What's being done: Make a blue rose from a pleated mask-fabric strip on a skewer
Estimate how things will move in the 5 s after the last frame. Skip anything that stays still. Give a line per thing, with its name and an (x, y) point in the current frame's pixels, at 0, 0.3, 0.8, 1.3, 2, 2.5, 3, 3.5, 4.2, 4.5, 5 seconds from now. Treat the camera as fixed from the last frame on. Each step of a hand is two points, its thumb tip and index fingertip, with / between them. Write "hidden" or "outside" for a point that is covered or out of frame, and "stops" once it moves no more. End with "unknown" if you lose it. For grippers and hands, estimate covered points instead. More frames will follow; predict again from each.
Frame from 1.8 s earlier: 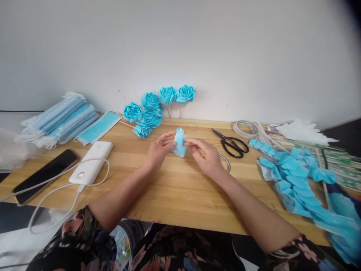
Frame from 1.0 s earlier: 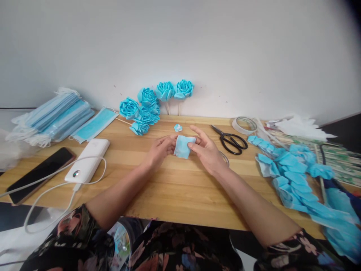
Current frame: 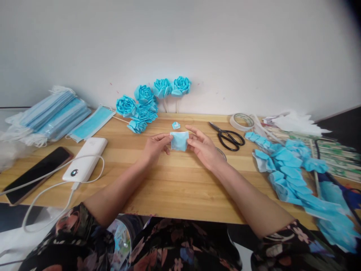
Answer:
small blue-and-white fabric square: (179, 141) (181, 142) (182, 145) (182, 146) (180, 140) (182, 139) (181, 139) (183, 133) (179, 136) (178, 142) (185, 154)
left hand: (175, 137)/(175, 139) (175, 136)/(174, 138) (178, 139)/(178, 141) (177, 137)/(176, 141) (173, 132)/(170, 138) (171, 130)/(171, 136) (174, 134)/(170, 137) (180, 139)/(181, 140) (173, 135)/(175, 132) (176, 139)/(175, 141) (183, 152)/(183, 144)
right hand: (187, 140)/(185, 127) (187, 140)/(186, 128) (190, 136)/(187, 127) (189, 138)/(187, 126) (186, 140)/(186, 126) (188, 139)/(188, 125) (188, 139)/(190, 121) (192, 138)/(190, 121) (198, 131)/(200, 116) (216, 122)/(218, 109) (196, 155)/(195, 135)

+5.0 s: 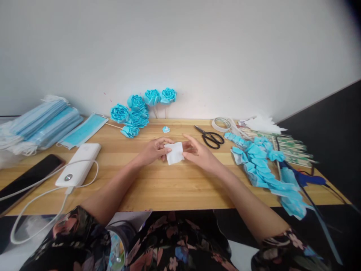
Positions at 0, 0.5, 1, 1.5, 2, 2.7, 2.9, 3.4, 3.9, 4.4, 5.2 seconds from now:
small blue-and-white fabric square: (175, 153) (171, 144) (175, 144) stops
black scissors: (209, 137) (209, 137) (206, 137) (207, 137) (229, 129) (194, 146) (191, 147) (189, 149) (190, 149) (189, 149) (190, 152)
thin white tape roll: (204, 153) (204, 153) (204, 153) (202, 153) (176, 132) (169, 133) (170, 133) (172, 131) (177, 135) (178, 135) (172, 133)
left hand: (173, 151)/(173, 145) (158, 135)/(155, 126) (169, 144)/(167, 149) (198, 161)/(196, 163) (175, 136)/(172, 139) (165, 133)/(164, 141) (164, 133)/(164, 142) (169, 137)/(169, 145) (174, 143)/(171, 149) (174, 144)/(172, 151) (167, 135)/(168, 143)
right hand: (184, 153)/(183, 136) (176, 151)/(168, 140) (215, 143)/(210, 135) (211, 142)/(210, 133) (216, 129)/(214, 121) (191, 147)/(177, 148) (189, 148)/(176, 150) (187, 149)/(175, 154) (188, 149)/(175, 154) (189, 148)/(174, 155) (191, 155)/(173, 157)

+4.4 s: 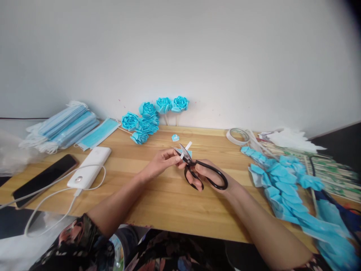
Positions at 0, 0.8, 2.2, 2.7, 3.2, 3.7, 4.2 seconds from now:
black scissors: (197, 167) (199, 171) (200, 169) (200, 170) (200, 171) (199, 172) (228, 135)
thin white tape roll: (186, 149) (181, 145) (183, 145) (183, 144) (183, 144) (181, 143) (205, 160)
left hand: (182, 158)/(179, 164) (175, 147)/(175, 155) (178, 155)/(177, 163) (178, 156)/(177, 163) (177, 154)/(175, 164) (179, 152)/(181, 156) (209, 178)/(219, 169)
right hand: (197, 166)/(181, 170) (199, 175)/(180, 171) (196, 165)/(181, 172) (197, 164)/(180, 173) (196, 165)/(179, 174) (197, 171)/(182, 172) (233, 133)/(225, 126)

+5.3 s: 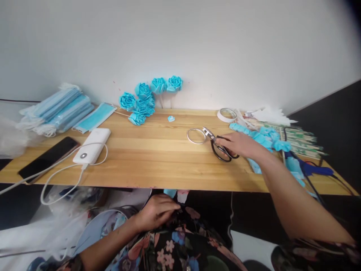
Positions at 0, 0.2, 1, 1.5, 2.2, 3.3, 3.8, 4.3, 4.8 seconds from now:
small blue-and-white fabric square: (170, 193) (182, 210) (175, 150) (172, 149) stops
blue fabric rose on a skewer: (127, 102) (127, 102) (127, 102) (127, 102) (129, 90) (129, 98) (126, 91) (125, 82) (122, 82)
left hand: (172, 210)/(182, 208) (168, 207)/(177, 209) (159, 138)/(164, 138) (126, 106)/(117, 90) (129, 99)/(124, 80) (136, 106)/(119, 84) (127, 97)/(120, 86) (125, 89)/(120, 79) (122, 87)/(117, 78)
right hand: (216, 140)/(223, 150) (219, 138)/(222, 142) (177, 146)/(170, 136) (176, 147)/(167, 139) (175, 149)/(166, 142) stops

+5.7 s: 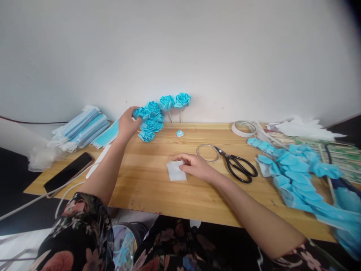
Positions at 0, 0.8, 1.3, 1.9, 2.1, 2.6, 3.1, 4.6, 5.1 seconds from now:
left hand: (139, 119)/(140, 109) (144, 120)/(136, 107) (143, 122)/(143, 106) (143, 124)/(129, 103) (141, 122)/(131, 107) (141, 122)/(141, 114) (144, 121)/(142, 106) unknown

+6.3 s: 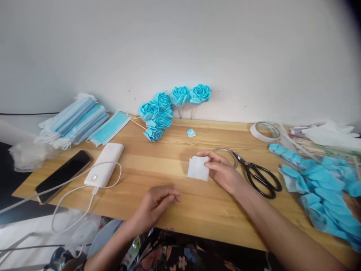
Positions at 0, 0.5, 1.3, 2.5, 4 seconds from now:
small blue-and-white fabric square: (199, 168) (205, 166) (205, 171) (199, 158) (202, 163)
black scissors: (254, 173) (254, 173) (254, 173) (251, 171) (268, 175)
right hand: (204, 164)/(199, 155) (208, 159)/(203, 153) (207, 164)/(200, 154) (257, 170)/(250, 157) (225, 154)/(220, 143)

